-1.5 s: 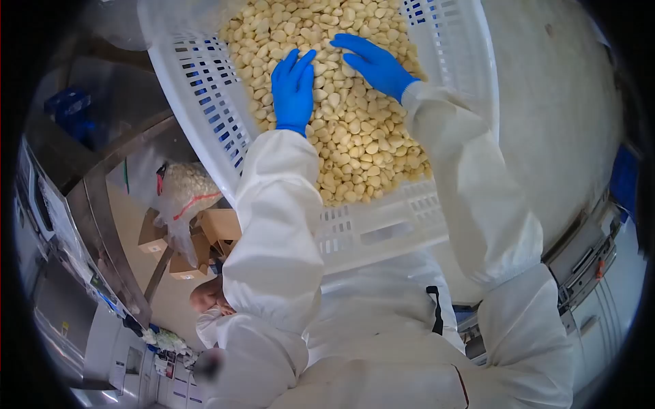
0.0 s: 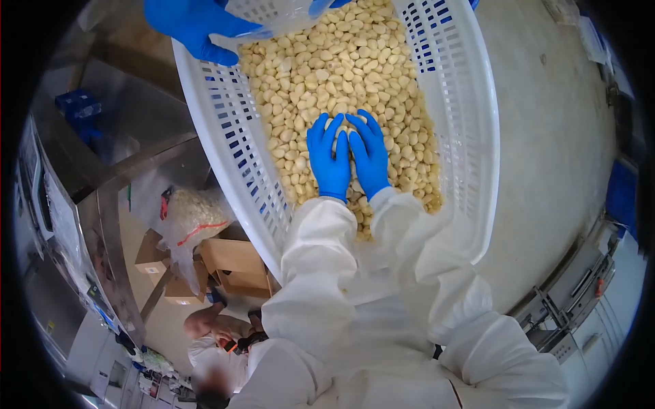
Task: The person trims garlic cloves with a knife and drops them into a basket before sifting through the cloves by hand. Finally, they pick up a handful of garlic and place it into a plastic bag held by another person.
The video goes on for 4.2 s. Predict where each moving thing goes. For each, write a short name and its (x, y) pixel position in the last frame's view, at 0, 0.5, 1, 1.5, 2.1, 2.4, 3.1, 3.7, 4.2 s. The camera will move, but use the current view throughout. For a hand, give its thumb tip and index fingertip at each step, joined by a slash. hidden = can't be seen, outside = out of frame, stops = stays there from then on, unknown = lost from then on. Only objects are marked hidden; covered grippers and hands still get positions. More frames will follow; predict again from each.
handful of peeled garlic cloves: (347, 133) (362, 160) (321, 79) (290, 52) hidden hidden hidden hidden hidden
handful of peeled garlic cloves: hidden hidden hidden hidden hidden hidden (356, 164) (351, 159) (287, 49)
left hand: (340, 132)/(339, 117) (316, 130)/(336, 103) (235, 71)/(265, 39) (207, 46)/(251, 32) (197, 51)/(228, 30) (268, 145)/(281, 138) (353, 162)/(350, 146) (323, 136)/(337, 127) (221, 54)/(250, 28)
right hand: (349, 135)/(349, 118) (393, 135)/(382, 99) outside outside outside (396, 99)/(385, 102) (363, 160)/(356, 143) (357, 139)/(352, 117) outside

